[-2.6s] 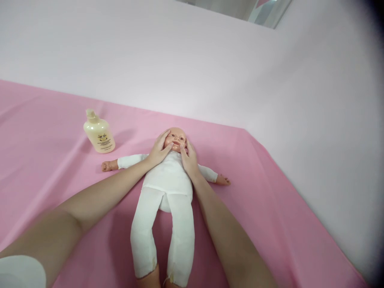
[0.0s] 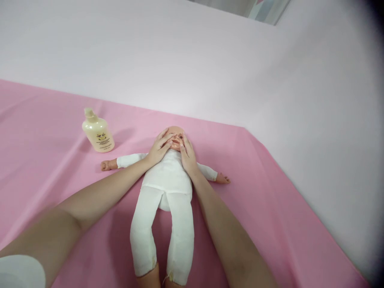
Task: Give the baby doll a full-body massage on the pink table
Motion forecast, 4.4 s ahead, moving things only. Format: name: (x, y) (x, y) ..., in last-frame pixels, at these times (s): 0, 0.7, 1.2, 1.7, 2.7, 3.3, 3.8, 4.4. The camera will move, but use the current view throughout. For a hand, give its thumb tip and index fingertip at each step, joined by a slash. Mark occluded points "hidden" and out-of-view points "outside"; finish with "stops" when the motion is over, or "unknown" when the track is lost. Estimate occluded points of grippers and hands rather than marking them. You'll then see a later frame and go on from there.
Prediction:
left hand: (172, 141)/(176, 134) (172, 142)/(172, 131) (172, 142)/(172, 130) stops

